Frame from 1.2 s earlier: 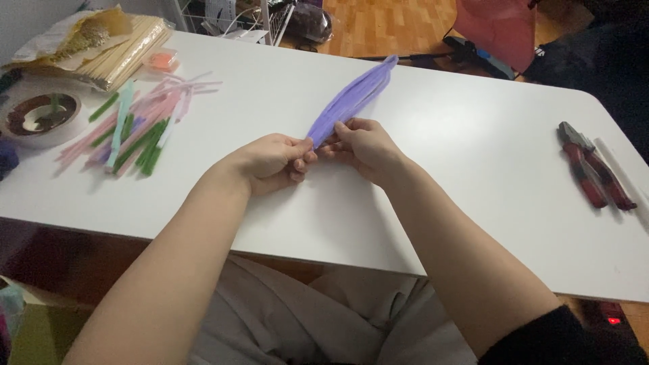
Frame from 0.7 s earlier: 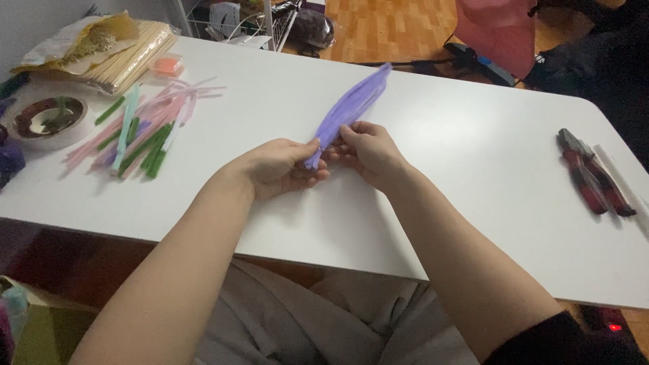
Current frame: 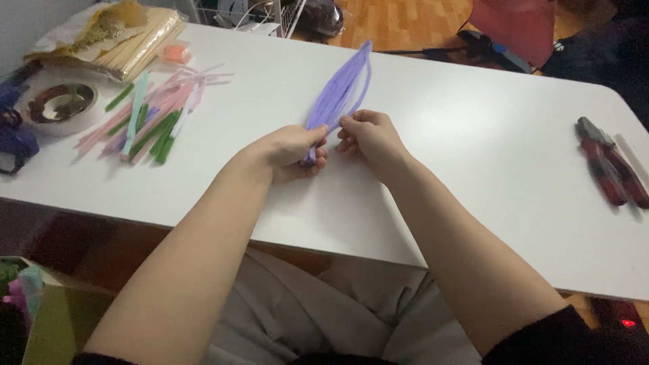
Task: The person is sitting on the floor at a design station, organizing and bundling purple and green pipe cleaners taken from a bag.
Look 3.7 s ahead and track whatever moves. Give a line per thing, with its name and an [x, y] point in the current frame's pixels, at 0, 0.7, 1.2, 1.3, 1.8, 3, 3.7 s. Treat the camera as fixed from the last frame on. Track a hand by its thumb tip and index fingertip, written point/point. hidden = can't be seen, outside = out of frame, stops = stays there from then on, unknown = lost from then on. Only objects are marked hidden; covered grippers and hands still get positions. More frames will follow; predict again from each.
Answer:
bundle of purple pipe cleaners: [334, 100] [286, 98] [288, 116] [291, 112] [297, 113] [259, 103] [259, 103]
single purple pipe cleaner: [360, 99] [345, 104] [319, 115] [319, 119] [323, 147] [432, 133] [426, 118]
left hand: [325, 123]/[323, 145] [291, 123]/[285, 149] [299, 96]/[295, 67] [301, 102]/[300, 73] [308, 110]/[302, 75] [345, 134]/[343, 114] [337, 121]/[335, 123]
right hand: [343, 117]/[341, 125] [356, 118]/[351, 127] [330, 140]/[327, 139] [329, 143]/[327, 140] [336, 174]/[330, 170] [354, 138]/[355, 110] [348, 124]/[346, 119]

